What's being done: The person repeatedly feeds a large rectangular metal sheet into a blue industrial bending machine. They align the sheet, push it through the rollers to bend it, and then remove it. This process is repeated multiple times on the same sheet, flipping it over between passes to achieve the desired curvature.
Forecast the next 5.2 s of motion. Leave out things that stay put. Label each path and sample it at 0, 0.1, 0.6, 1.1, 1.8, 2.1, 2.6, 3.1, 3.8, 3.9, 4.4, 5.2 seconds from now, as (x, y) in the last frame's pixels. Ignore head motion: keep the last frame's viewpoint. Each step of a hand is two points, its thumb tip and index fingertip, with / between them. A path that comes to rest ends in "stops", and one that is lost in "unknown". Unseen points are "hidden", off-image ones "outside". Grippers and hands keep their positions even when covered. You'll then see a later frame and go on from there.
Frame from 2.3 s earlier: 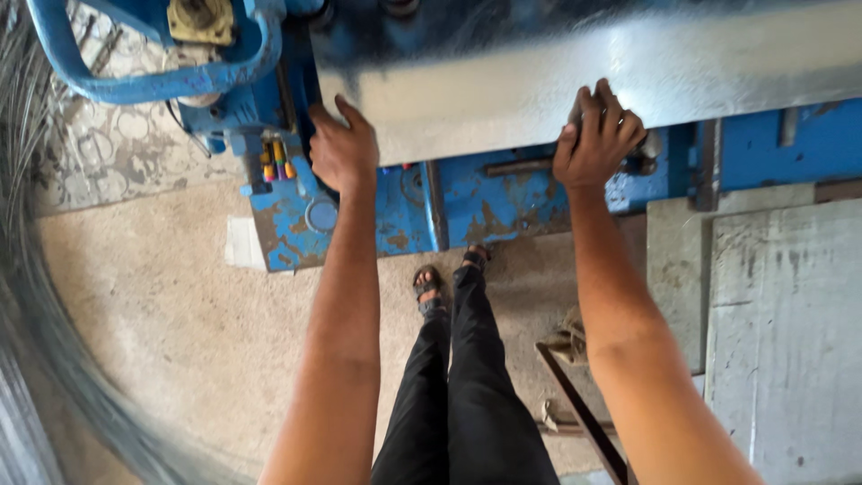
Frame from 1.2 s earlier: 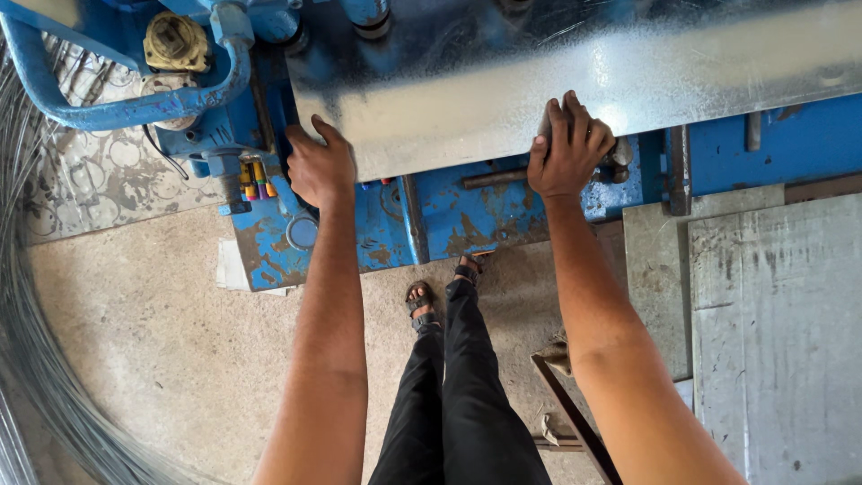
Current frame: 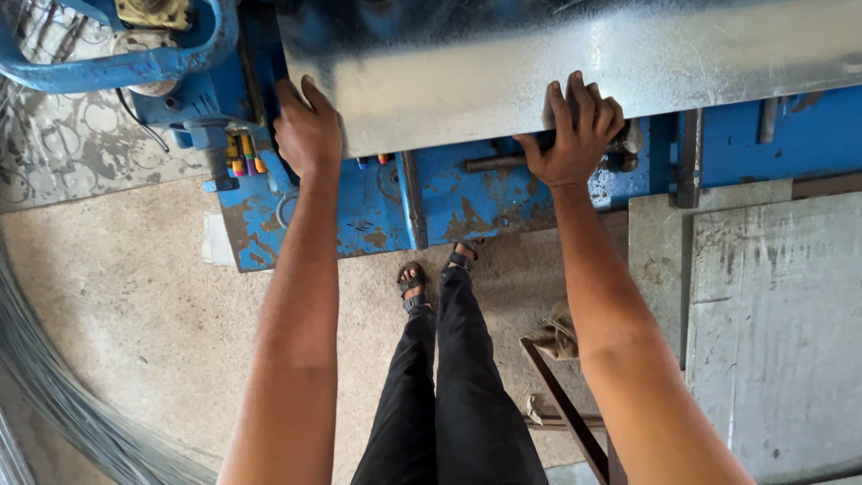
plain galvanized metal sheet: (572, 61) (570, 62) (562, 58) (559, 60) (556, 61) (560, 60) (557, 66) (554, 68) (553, 71) (553, 71) (554, 71) (801, 54)
left hand: (308, 78)/(299, 87) (306, 78)/(296, 85) (299, 71)/(274, 47) (296, 69)/(276, 47) (296, 70)/(276, 45) (299, 67)/(277, 48) (298, 63)/(294, 86) (300, 67)/(292, 87) (300, 64)/(292, 84) (301, 64)/(292, 82) (305, 63)/(295, 80) (311, 116)/(295, 130)
right hand: (516, 132)/(553, 84) (517, 132)/(554, 83) (520, 123)/(550, 79) (518, 120)/(546, 80) (520, 120)/(546, 80) (518, 119)/(547, 77) (519, 118)/(544, 78) (519, 118)/(544, 78) (521, 119)/(546, 79) (520, 120)/(546, 79) (522, 116)/(549, 76) (523, 164)/(549, 126)

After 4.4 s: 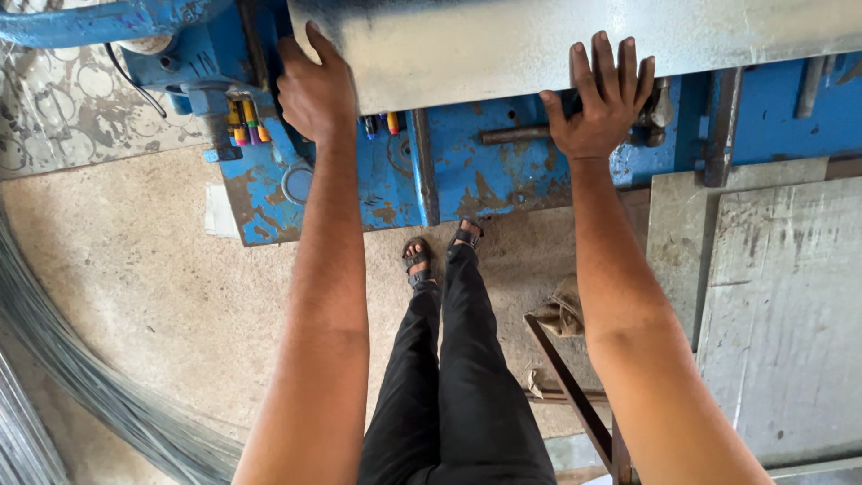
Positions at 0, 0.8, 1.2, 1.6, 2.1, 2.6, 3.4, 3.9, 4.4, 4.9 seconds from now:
plain galvanized metal sheet: (579, 38) (861, 20) (847, 167) outside (835, 209) outside hidden hidden hidden hidden
galvanized metal sheet with AM/NS INDIA stamp: hidden hidden outside outside outside outside (600, 350) (587, 367) (592, 387) (591, 428)
left hand: (311, 24)/(300, 44) (317, 84)/(300, 100) unknown
right hand: (542, 87)/(573, 43) (543, 140)/(573, 99) (574, 241)/(588, 219) (662, 365)/(679, 361) (616, 368)/(636, 359) (558, 439)/(564, 450) (537, 449)/(545, 455) (549, 470)/(556, 462) outside outside

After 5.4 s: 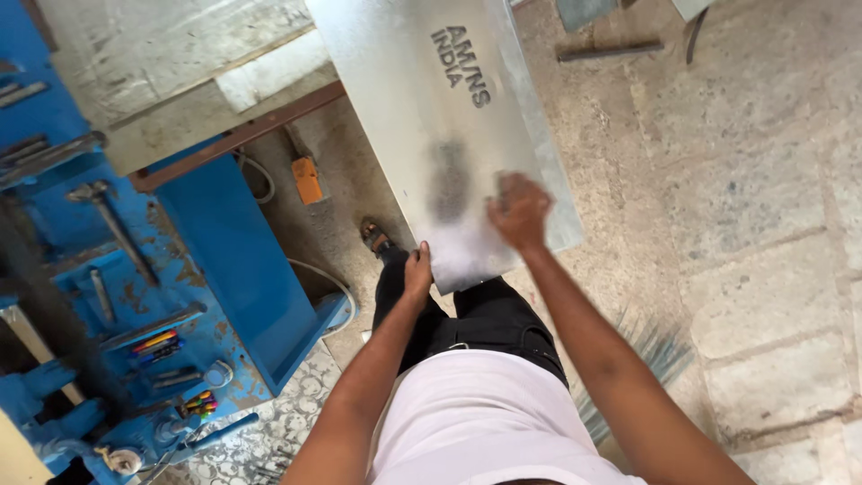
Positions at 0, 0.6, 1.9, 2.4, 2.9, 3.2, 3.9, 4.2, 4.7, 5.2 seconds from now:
galvanized metal sheet with AM/NS INDIA stamp: (438, 108) (463, 227) (4, 376) outside outside outside outside outside outside (1, 306)
left hand: (424, 243)/(428, 250) (437, 237)/(442, 241) (176, 323)/(156, 323) (306, 300)/(266, 298) (275, 257)/(248, 243) (268, 269)/(248, 261) (259, 303)/(261, 318) (259, 301)/(266, 311) (252, 313)/(273, 302) (215, 337)/(240, 317)
right hand: (493, 200)/(500, 180) (544, 159)/(556, 166) (285, 221)/(308, 209) (293, 224)/(309, 213) (284, 148)/(241, 165) (263, 139)/(239, 171) (273, 152)/(226, 188) (266, 142)/(219, 182) (228, 150)/(196, 179) (182, 145)/(147, 181)

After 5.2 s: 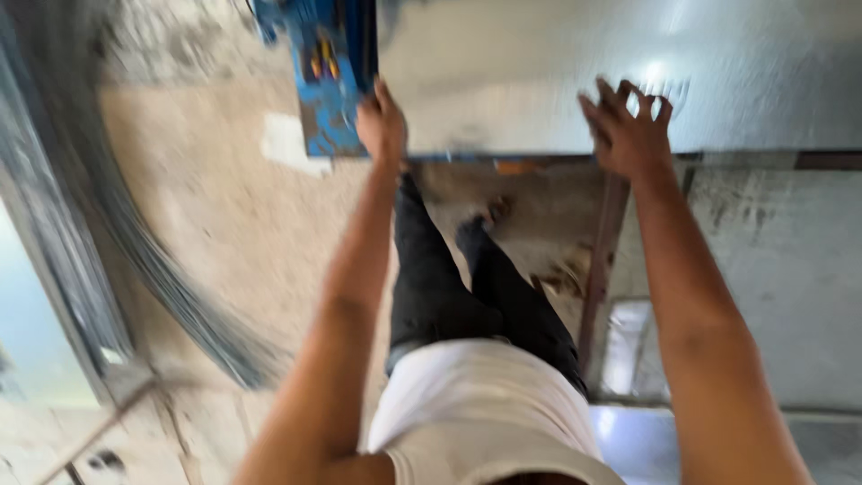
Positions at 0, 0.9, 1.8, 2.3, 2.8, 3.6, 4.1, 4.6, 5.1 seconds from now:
galvanized metal sheet with AM/NS INDIA stamp: (633, 67) (640, 43) (585, 84) (590, 56) (605, 33) (593, 29) (598, 32) (577, 57) (573, 53)
left hand: (378, 84)/(389, 109) (375, 33)/(378, 58) unknown
right hand: (600, 143)/(582, 101) (566, 113)/(587, 42) (557, 97)/(602, 58) (569, 94)/(600, 61) (575, 81)/(607, 50) (575, 84)/(606, 51) (575, 84)/(606, 52) (568, 87)/(602, 53) (560, 85)/(600, 49)

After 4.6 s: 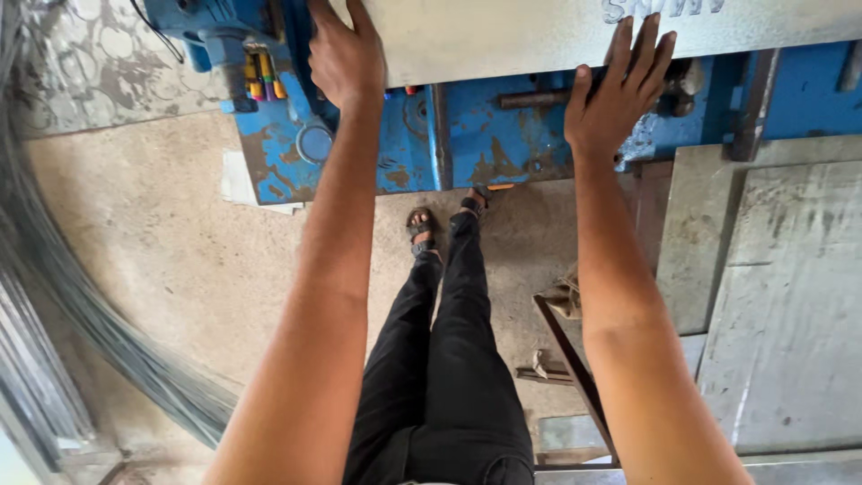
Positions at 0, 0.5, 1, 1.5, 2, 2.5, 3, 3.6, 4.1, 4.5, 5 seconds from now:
galvanized metal sheet with AM/NS INDIA stamp: (593, 30) (588, 24) (590, 22) (596, 15) outside outside outside outside outside outside outside
right hand: (583, 70)/(625, 22) (572, 67)/(622, 16) (572, 67)/(622, 16) (566, 68)/(622, 15) (570, 59)/(626, 12) (563, 58)/(635, 5) (563, 55)/(636, 5) (566, 55)/(638, 5) (570, 53)/outside (571, 43)/outside (569, 45)/outside

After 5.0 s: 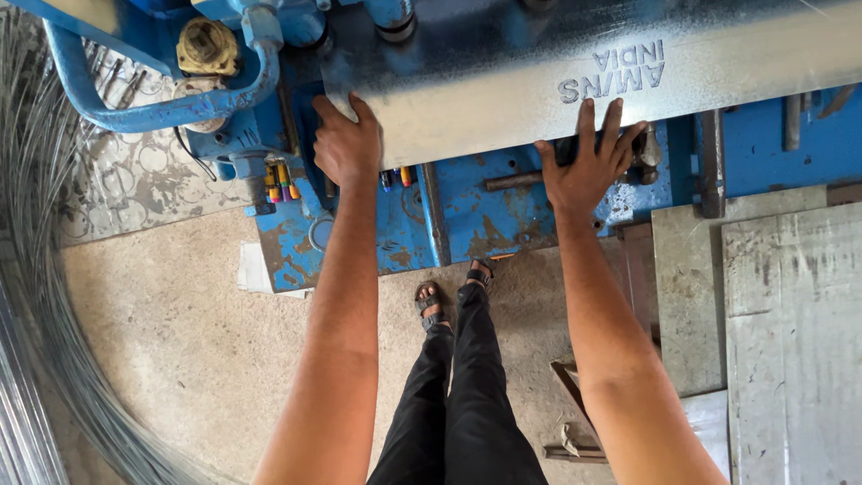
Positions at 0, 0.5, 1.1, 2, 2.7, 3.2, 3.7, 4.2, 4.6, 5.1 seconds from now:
galvanized metal sheet with AM/NS INDIA stamp: (593, 67) (585, 81) (578, 81) outside outside outside outside outside outside hidden
dull plain galvanized metal sheet: hidden hidden hidden outside outside outside outside (705, 337) (745, 394) outside
left hand: (354, 94)/(324, 102) (354, 98)/(324, 105) (355, 99)/(323, 106) (372, 129)/(331, 136) (508, 247)/(473, 250) (591, 335)/(580, 341) (549, 308)/(542, 316) (447, 369)/(448, 349) (434, 400)/(433, 382) (427, 430)/(428, 394)
right hand: (535, 141)/(586, 102) (533, 144)/(584, 106) (533, 146)/(583, 106) (546, 171)/(584, 134) (595, 277)/(599, 281) (654, 321)/(651, 327) (609, 390)/(615, 393) (505, 449)/(530, 478) (503, 472)/outside outside

